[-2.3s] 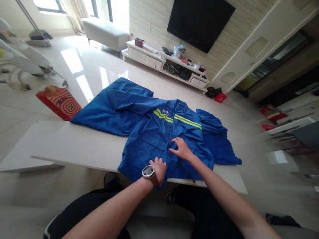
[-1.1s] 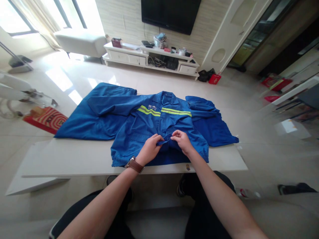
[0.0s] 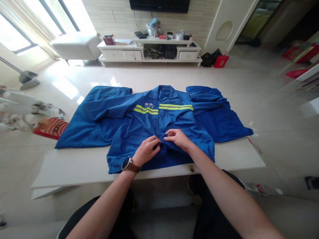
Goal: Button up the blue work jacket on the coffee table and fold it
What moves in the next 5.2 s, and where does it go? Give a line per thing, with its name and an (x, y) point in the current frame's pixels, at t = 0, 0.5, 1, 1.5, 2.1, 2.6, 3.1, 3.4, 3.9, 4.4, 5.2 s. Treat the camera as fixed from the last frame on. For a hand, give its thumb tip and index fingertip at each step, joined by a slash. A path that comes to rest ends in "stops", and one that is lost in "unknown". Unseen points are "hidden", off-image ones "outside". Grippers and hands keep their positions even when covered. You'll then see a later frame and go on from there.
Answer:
right hand: (163, 140)/(165, 136) (163, 142)/(164, 139) (162, 142)/(161, 139) (161, 143)/(160, 140) (162, 142)/(161, 138) (159, 138)/(163, 140) (162, 140)/(163, 138) stops

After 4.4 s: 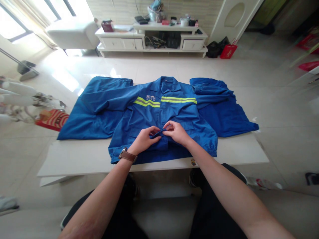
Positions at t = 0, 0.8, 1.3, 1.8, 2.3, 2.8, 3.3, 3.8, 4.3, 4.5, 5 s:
left hand: (161, 136)/(162, 133) (160, 136)/(162, 136) (160, 138)/(161, 137) (160, 136)/(161, 138) (159, 139)/(162, 139) (160, 138)/(160, 140) (160, 138)/(160, 140) (161, 137)/(160, 141) (161, 137)/(158, 135) (161, 140)/(161, 139) (159, 164)/(159, 162)
right hand: (162, 133)/(164, 129) (166, 136)/(163, 130) (166, 136)/(163, 130) (166, 137)/(162, 132) (166, 137)/(162, 132) (166, 138)/(162, 133) (166, 138)/(161, 133) (164, 138)/(161, 134) (163, 138)/(161, 134) (163, 140)/(161, 135) (164, 131)/(164, 133)

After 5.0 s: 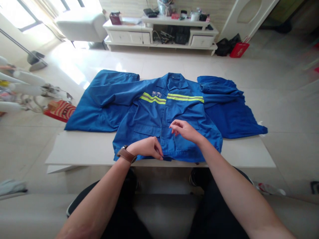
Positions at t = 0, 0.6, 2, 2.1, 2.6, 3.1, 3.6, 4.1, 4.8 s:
left hand: (163, 160)/(163, 159) (164, 169)/(165, 162) (164, 151)/(164, 151) (167, 150)/(167, 148) (172, 144)/(171, 145) (167, 147)/(168, 148) (167, 148)/(167, 149) (171, 146)/(169, 147) (171, 143)/(171, 143)
right hand: (170, 128)/(170, 130) (168, 147)/(162, 141) (181, 148)/(176, 151) (180, 147)/(176, 150) (181, 141)/(172, 139) (179, 140)/(170, 134) (169, 139)/(171, 136) (172, 140)/(170, 136) (176, 139)/(168, 138)

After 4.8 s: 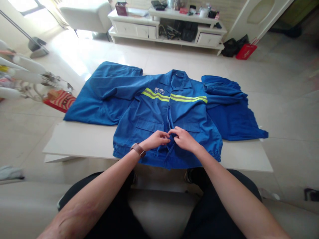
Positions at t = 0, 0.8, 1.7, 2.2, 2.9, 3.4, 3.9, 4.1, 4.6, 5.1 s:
left hand: (170, 141)/(170, 141) (167, 145)/(169, 147) (166, 137)/(168, 137) (171, 138)/(169, 138) (171, 135)/(167, 136) stops
right hand: (176, 137)/(168, 135) (176, 137)/(171, 136) (170, 136)/(170, 136) (171, 136)/(170, 137) (171, 139)/(171, 137) (172, 139)/(170, 138) (170, 139)/(170, 137) (170, 139)/(170, 137) (170, 136)/(170, 138) (169, 135)/(168, 136)

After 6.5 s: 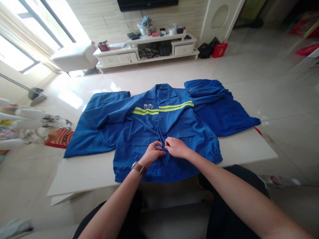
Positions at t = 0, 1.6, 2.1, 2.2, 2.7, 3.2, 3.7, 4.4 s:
blue work jacket with yellow stripes: (160, 128) (159, 130) (159, 130) (159, 129) (160, 129) (162, 129) (162, 132) (162, 134)
right hand: (166, 147)/(167, 148) (163, 149)/(164, 150) (163, 149)/(164, 150) (163, 149)/(164, 149) (171, 147)/(163, 138) (173, 144)/(170, 141) (175, 148)/(173, 148) (171, 145)/(166, 137)

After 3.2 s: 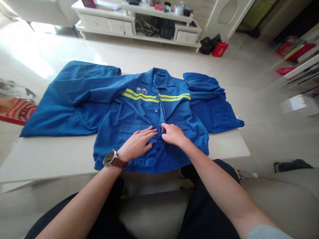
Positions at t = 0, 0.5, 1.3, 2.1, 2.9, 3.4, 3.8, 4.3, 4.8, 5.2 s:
left hand: (151, 143)/(157, 136) (151, 140)/(154, 137) (153, 138)/(153, 137) (154, 131)/(156, 130) (155, 130)/(155, 129) (156, 130)/(155, 132) (159, 129)/(157, 135) (158, 128)/(156, 132) stops
right hand: (165, 135)/(162, 132) (166, 140)/(164, 140) (163, 136)/(158, 127) (158, 129)/(157, 129) stops

